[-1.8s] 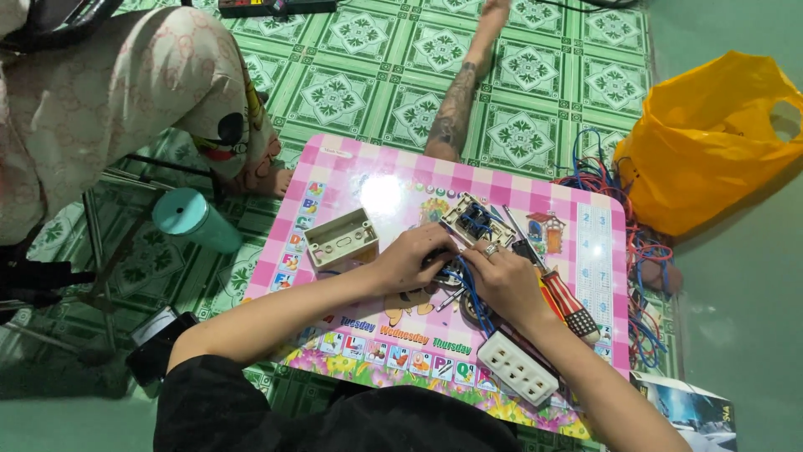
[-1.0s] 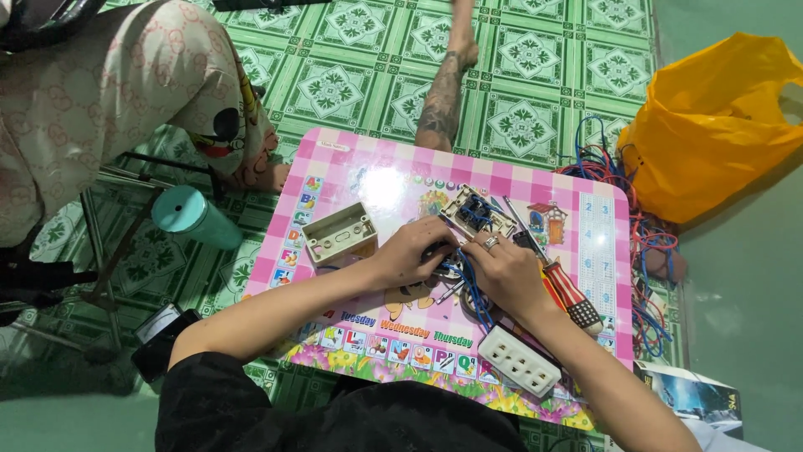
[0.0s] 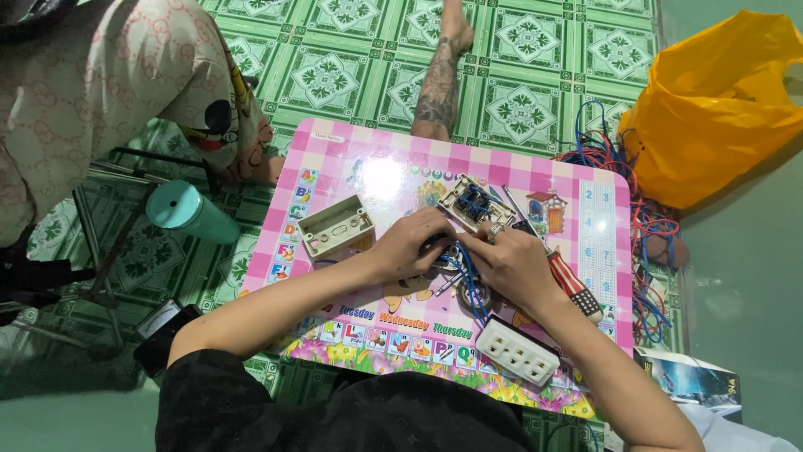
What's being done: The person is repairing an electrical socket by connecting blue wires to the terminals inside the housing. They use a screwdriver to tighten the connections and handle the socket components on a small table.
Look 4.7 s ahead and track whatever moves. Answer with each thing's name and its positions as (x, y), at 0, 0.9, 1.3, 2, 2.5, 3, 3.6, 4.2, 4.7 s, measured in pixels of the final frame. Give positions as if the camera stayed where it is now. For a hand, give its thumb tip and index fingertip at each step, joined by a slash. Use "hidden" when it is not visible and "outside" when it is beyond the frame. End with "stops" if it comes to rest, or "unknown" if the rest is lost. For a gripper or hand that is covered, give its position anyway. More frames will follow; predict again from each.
right hand: (473, 245)/(463, 237) (477, 240)/(477, 241) (478, 242)/(480, 245) (477, 243)/(476, 246) (479, 244)/(481, 249) (477, 257)/(473, 247) (480, 246)/(479, 243) stops

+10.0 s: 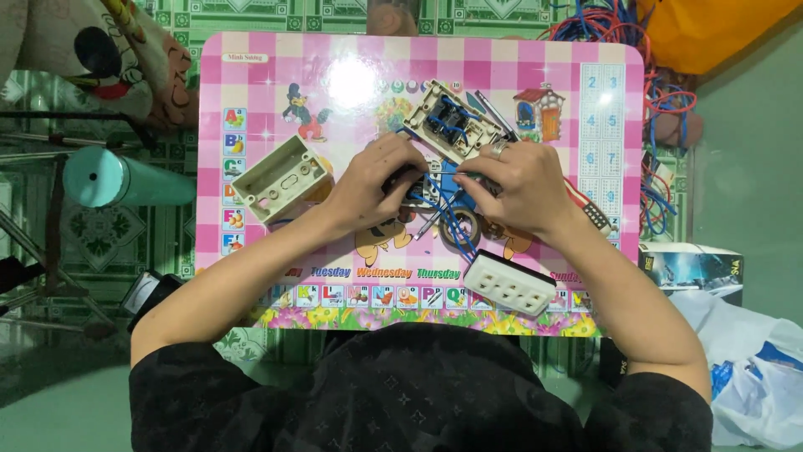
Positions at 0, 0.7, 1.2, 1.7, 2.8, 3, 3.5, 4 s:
right hand: (462, 171)/(466, 170) (458, 174)/(461, 171) (458, 171)/(457, 168) stops

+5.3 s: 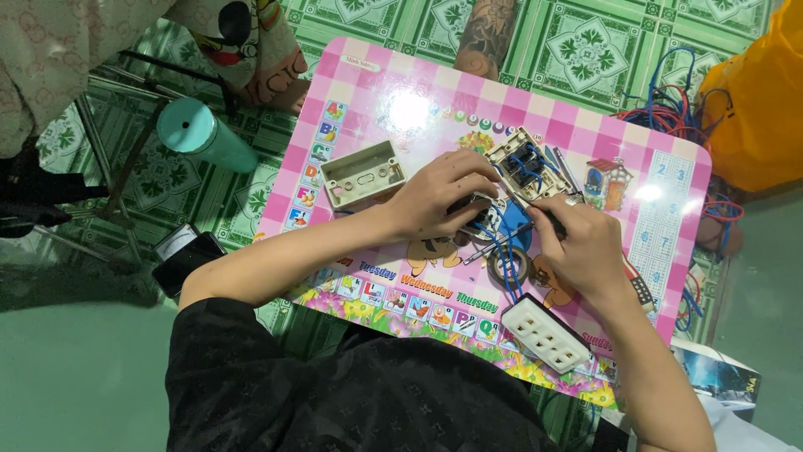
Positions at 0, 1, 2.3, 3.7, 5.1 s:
dark-handled screwdriver: (497, 244) (497, 244) (497, 244) (497, 244) (523, 234)
left hand: (490, 196)/(493, 195) (464, 190)/(492, 195) (480, 207)/(479, 208) (476, 222)/(484, 222) (492, 230)/(498, 179)
right hand: (535, 209)/(535, 208) (489, 248)/(499, 212) (492, 249)/(494, 214) (489, 250)/(494, 214) (531, 231)/(521, 230)

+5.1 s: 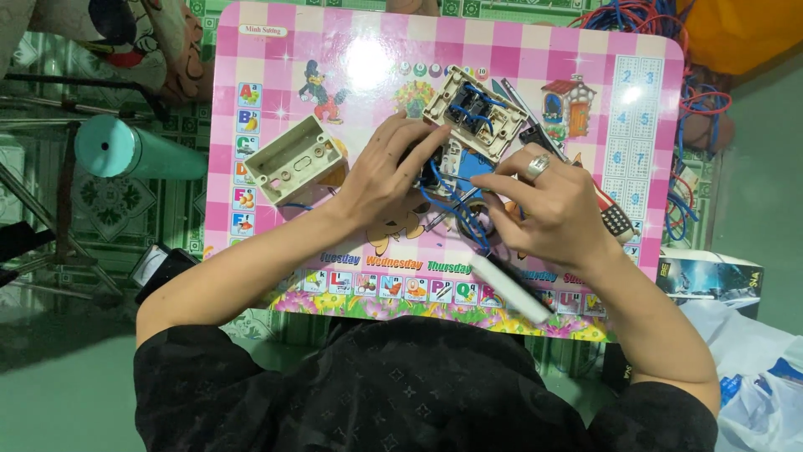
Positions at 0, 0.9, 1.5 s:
white multi-outlet socket: (511, 288) (497, 284) (494, 284)
dark-handled screwdriver: (472, 195) (500, 167) (503, 166)
left hand: (452, 179)/(446, 119) (442, 190)/(440, 124) (431, 179)/(438, 130)
right hand: (489, 180)/(478, 182) (531, 148)/(510, 127) (525, 147)/(530, 140)

